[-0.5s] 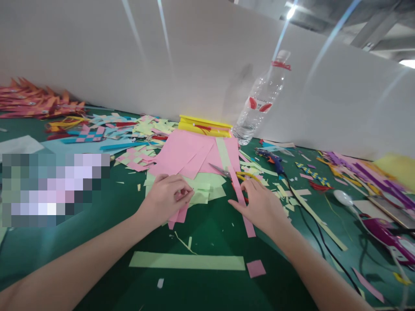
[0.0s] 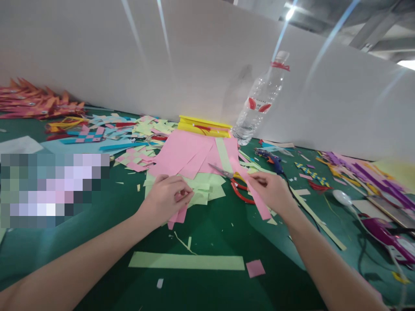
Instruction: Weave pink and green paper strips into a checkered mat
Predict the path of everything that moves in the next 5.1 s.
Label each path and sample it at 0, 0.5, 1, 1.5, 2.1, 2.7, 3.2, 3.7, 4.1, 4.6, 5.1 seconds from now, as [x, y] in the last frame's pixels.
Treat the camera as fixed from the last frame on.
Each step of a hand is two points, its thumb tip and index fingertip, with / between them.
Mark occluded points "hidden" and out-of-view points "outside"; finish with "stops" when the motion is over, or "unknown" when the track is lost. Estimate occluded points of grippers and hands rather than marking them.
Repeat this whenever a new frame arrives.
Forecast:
long pink paper strip: [252, 187] [262, 138] [214, 140] [207, 157] stops
left hand: [190, 191]/[187, 199] [190, 193]/[186, 199] [190, 192]/[186, 199] [190, 193]/[186, 198] [189, 192]/[186, 198] [190, 191]/[184, 198] [189, 192]/[185, 198] [189, 190]/[183, 198] [187, 188]/[183, 194] [186, 183]/[182, 186] [186, 182]/[183, 187]
right hand: [247, 178]/[246, 182] [265, 127]/[259, 130] [217, 140]/[214, 139] [226, 149]/[227, 149] [201, 193]/[203, 181] [204, 185]/[206, 194] [241, 161]/[240, 167] [263, 160]/[265, 160] [257, 191]/[256, 167] [282, 164]/[283, 159] [263, 160]/[278, 163]

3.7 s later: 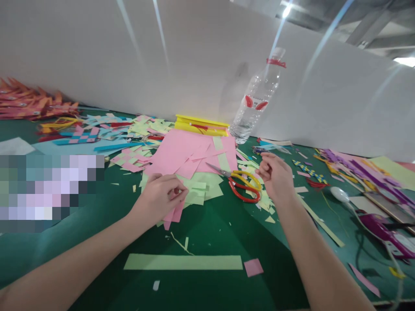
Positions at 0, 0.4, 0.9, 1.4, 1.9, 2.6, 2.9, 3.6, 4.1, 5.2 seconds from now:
blue hot glue gun: [265, 152] [265, 152] [265, 152] [265, 153] [270, 148] [229, 162] [217, 169] [209, 175] stops
left hand: [185, 190]/[180, 198] [184, 188]/[180, 195] [182, 183]/[179, 186] [182, 182]/[179, 187] [182, 181]/[179, 188] [180, 179]/[177, 187] [178, 177]/[176, 184] stops
right hand: [260, 158]/[262, 158] [254, 190]/[253, 166] [280, 162]/[281, 157] [261, 158]/[276, 161] [266, 156]/[280, 154] [234, 177]/[242, 162] [228, 184]/[233, 168] [225, 188]/[223, 173] stops

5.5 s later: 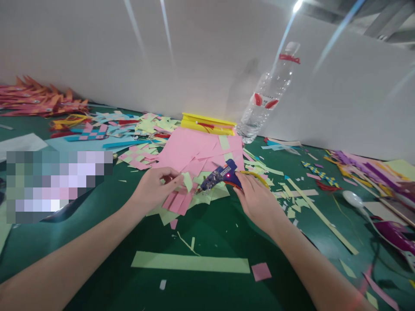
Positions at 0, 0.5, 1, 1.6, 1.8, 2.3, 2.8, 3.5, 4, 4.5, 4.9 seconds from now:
blue hot glue gun: [221, 175] [224, 175] [262, 153] [269, 151] stops
red and yellow scissors: [247, 181] [247, 181] [247, 181] [247, 181] [247, 181] [247, 181] [245, 179] [247, 179] [232, 196] [233, 197] [239, 193]
left hand: [184, 177]/[182, 185] [184, 177]/[182, 185] [188, 181]/[184, 188] [189, 185]/[189, 193] [189, 186]/[189, 194] [189, 186]/[189, 195] [180, 178]/[178, 187] [184, 187]/[185, 189] [187, 189]/[183, 190] [183, 188]/[182, 191] [186, 192]/[181, 194]
right hand: [236, 187]/[235, 174] [235, 189]/[236, 173] [265, 168]/[276, 155] [267, 154]/[278, 156] [265, 153]/[276, 154] [254, 166]/[257, 164] [245, 185]/[246, 178] [248, 186]/[249, 173] [236, 202]/[235, 187] [237, 203]/[235, 190] [243, 200]/[242, 186]

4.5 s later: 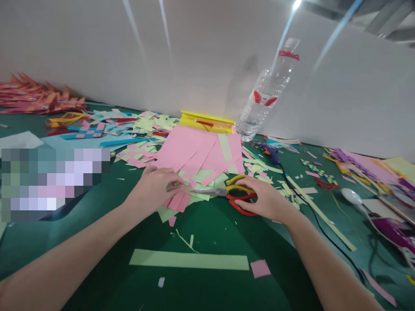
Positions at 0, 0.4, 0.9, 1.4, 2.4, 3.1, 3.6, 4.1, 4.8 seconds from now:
long pink paper strip: [211, 176] [211, 176] [211, 176] [211, 176] [211, 176] [211, 176] [249, 135] [280, 130] [206, 170]
red and yellow scissors: [231, 193] [237, 189] [228, 193] [241, 195] [249, 176] [250, 184] [266, 164] [282, 155] [229, 186]
left hand: [182, 186]/[181, 189] [185, 189]/[179, 192] [178, 197]/[174, 205] stops
right hand: [236, 201]/[234, 188] [242, 197]/[240, 184] [233, 201]/[232, 188] [248, 203]/[242, 189] [251, 182]/[254, 178] [255, 191]/[251, 180] [264, 168]/[273, 167] [279, 162]/[283, 159] [233, 194]/[233, 181]

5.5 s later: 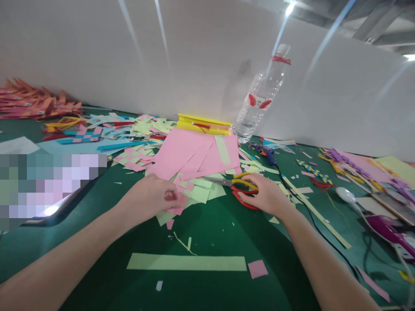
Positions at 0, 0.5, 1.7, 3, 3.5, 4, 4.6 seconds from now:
long pink paper strip: [203, 173] [198, 157] stops
blue hot glue gun: [264, 153] [264, 153] [264, 153] [261, 150] [264, 145] [231, 162] [218, 170]
red and yellow scissors: [235, 185] [234, 178] [243, 178] stops
left hand: [181, 200]/[173, 206] [189, 209]/[172, 223] [206, 219]/[210, 199] [184, 177]/[188, 181] [184, 177]/[187, 183] stops
right hand: [240, 192]/[239, 182] [236, 183]/[238, 173] [242, 184]/[246, 177] [260, 153]/[274, 153] [263, 152]/[273, 149] [238, 174]/[242, 160] [227, 181]/[227, 168]

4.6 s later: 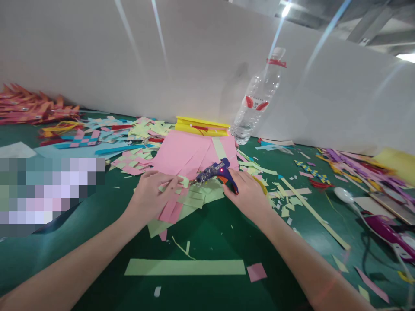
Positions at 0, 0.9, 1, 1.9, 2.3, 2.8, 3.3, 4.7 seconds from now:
blue hot glue gun: [216, 173] [215, 173] [215, 173] [265, 153] [266, 153] [264, 151] [265, 156] [265, 156]
red and yellow scissors: [246, 183] [246, 183] [246, 183] [246, 183] [246, 183] [246, 183] [238, 182] [221, 196]
left hand: [179, 180]/[183, 187] [179, 181]/[182, 188] [179, 181]/[182, 187] [185, 190]/[187, 204] [188, 204]/[175, 218] [168, 179]/[156, 196] [169, 179]/[173, 181] [169, 183]/[175, 184]
right hand: [225, 183]/[225, 171] [227, 182]/[224, 171] [228, 183]/[225, 170] [266, 161]/[273, 157] [267, 158]/[274, 160] [265, 151]/[272, 145] [245, 185]/[250, 182] [232, 204]/[232, 193]

